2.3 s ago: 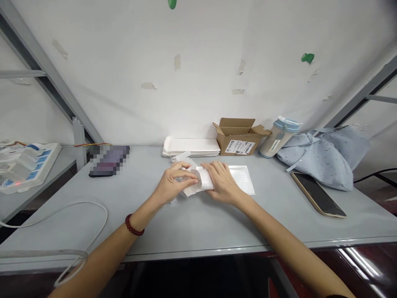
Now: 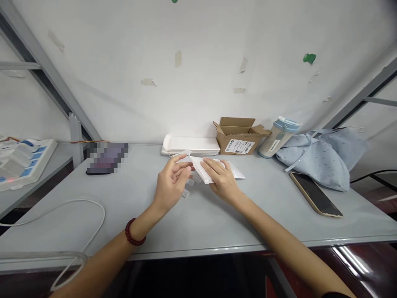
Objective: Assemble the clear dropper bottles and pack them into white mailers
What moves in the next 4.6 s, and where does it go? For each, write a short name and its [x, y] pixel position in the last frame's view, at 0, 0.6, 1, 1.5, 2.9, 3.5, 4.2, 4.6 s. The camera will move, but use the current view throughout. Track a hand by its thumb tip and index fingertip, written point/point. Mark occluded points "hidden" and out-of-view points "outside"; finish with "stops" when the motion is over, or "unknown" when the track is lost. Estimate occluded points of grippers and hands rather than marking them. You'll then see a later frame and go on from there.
white bubble mailer: [217, 170] [236, 175] [240, 163] [240, 164] [239, 160] stops
white bubble mailer: [191, 142] [191, 142] [191, 142] [191, 142] [195, 149] [210, 165] [219, 174] [222, 169]
left hand: [191, 169]/[189, 156] [201, 175]/[200, 184] [215, 160]/[214, 162] [204, 153]/[209, 154] [160, 139]/[159, 131] [188, 161]/[189, 157] [198, 167]/[197, 170] [186, 159]/[188, 162]
right hand: [211, 175]/[200, 163] [208, 172]/[209, 164] [219, 163]/[220, 161] [219, 173]/[213, 170] [223, 162]/[217, 161] [211, 178]/[210, 161] [205, 184]/[203, 162] [212, 174]/[208, 160]

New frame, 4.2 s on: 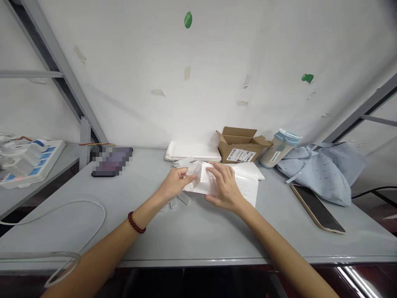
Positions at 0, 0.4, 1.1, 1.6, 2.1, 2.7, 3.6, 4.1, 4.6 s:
white bubble mailer: [221, 182] [224, 178] [232, 178] [233, 178] [231, 178] [229, 180] [230, 178] [229, 178] [226, 183]
clear dropper bottle: hidden hidden [184, 161] [178, 158] [187, 164] [199, 173] hidden hidden hidden
clear dropper bottle: hidden hidden hidden hidden hidden hidden [181, 164] [194, 171] [201, 178]
left hand: [201, 175]/[200, 178] [190, 166]/[191, 169] [175, 165]/[177, 162] [173, 157]/[174, 157] [184, 164]/[186, 164] [188, 171]/[196, 170] [171, 166]/[170, 166] [184, 167]/[183, 168] [197, 180]/[202, 182]
right hand: [206, 192]/[206, 169] [214, 182]/[211, 168] [218, 177]/[216, 166] [218, 177]/[216, 167] [217, 179]/[214, 168] [215, 180]/[212, 169] [215, 179]/[213, 168] [216, 180]/[212, 169] [212, 183]/[206, 172]

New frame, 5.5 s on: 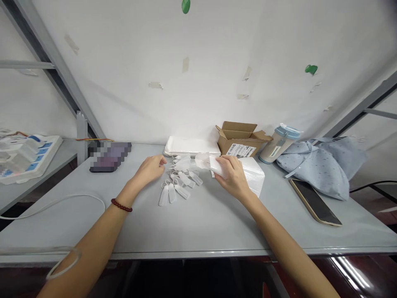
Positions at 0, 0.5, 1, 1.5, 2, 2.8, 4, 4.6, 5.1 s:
white bubble mailer: [231, 171] [230, 171] [228, 172] [228, 173] [227, 174] [225, 177] [218, 182] [215, 177] [225, 176]
clear dropper bottle: [183, 164] [182, 164] [188, 160] [185, 158] [195, 165] hidden hidden hidden hidden
left hand: [161, 167]/[167, 165] [171, 165]/[171, 168] [178, 162]/[179, 164] [178, 161]/[179, 164] [187, 164]/[190, 167] [190, 177]/[199, 186] [197, 179]/[189, 181] [192, 164]/[192, 171] [194, 164]/[195, 168]
right hand: [217, 171]/[215, 160] [217, 172]/[215, 161] [216, 174]/[212, 163] [216, 174]/[213, 163] [215, 175]/[210, 163] [212, 179]/[204, 167] [207, 189]/[199, 173] [211, 176]/[204, 164] [215, 175]/[206, 171]

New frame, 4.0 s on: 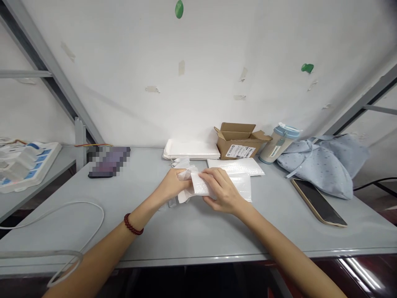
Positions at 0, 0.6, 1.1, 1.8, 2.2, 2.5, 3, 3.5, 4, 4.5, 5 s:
white bubble mailer: [216, 185] [213, 179] [223, 178] [235, 182] [243, 186] [250, 191] [254, 188] [251, 191] stops
left hand: [196, 182]/[188, 184] [191, 167]/[191, 174] [192, 167]/[194, 170] [201, 182]/[206, 178] [214, 188]/[205, 196] [223, 192]/[217, 199] [225, 189]/[224, 193] [215, 181]/[211, 187] [177, 153]/[177, 153] [176, 153]/[176, 157] [172, 147]/[173, 149]
right hand: [207, 192]/[198, 176] [211, 179]/[203, 166] [215, 177]/[206, 174] [212, 178]/[207, 181] [211, 173]/[213, 174] [212, 174]/[214, 178] [221, 172]/[219, 176] [218, 174]/[216, 178] [221, 171]/[218, 173] unknown

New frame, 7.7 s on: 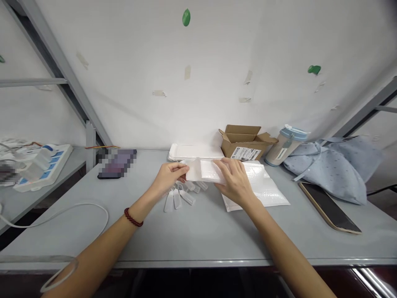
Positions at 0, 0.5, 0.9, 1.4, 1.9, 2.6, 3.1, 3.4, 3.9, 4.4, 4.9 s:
white bubble mailer: [224, 174] [232, 168] [231, 170] [232, 172] [228, 173] stops
clear dropper bottle: hidden [182, 161] [182, 162] [176, 158] [195, 169] hidden hidden hidden hidden hidden hidden
clear dropper bottle: hidden hidden hidden hidden hidden [184, 168] [183, 166] [178, 163] [188, 164] [186, 163] [194, 169]
left hand: [191, 167]/[189, 171] [173, 164]/[178, 162] [175, 164]/[181, 161] [170, 155]/[170, 154] [191, 167]/[188, 167] [177, 170]/[177, 167] [174, 163]/[176, 163] [174, 158]/[175, 158] [184, 164]/[185, 163] [179, 162]/[181, 160] [190, 168]/[190, 166]

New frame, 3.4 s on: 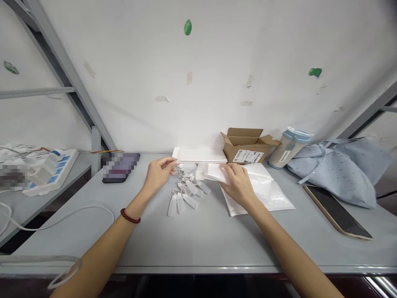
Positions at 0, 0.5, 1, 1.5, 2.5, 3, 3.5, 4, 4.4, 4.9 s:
white bubble mailer: [233, 178] [231, 178] [231, 178] [231, 177] [223, 182] [231, 173] [235, 173] stops
clear dropper bottle: [181, 166] [190, 166] [189, 166] [197, 171] hidden hidden hidden hidden hidden hidden
left hand: [177, 161]/[178, 160] [187, 167]/[187, 166] [182, 165]/[184, 163] [193, 171]/[192, 169] [196, 183]/[205, 186] [177, 167]/[182, 165] [178, 172]/[183, 171] [177, 173]/[185, 171] [177, 168]/[184, 162] [178, 161]/[177, 159]
right hand: [225, 178]/[220, 166] [223, 178]/[219, 166] [222, 178]/[219, 166] [222, 179]/[218, 167] [216, 184]/[211, 172] [222, 177]/[220, 165] stops

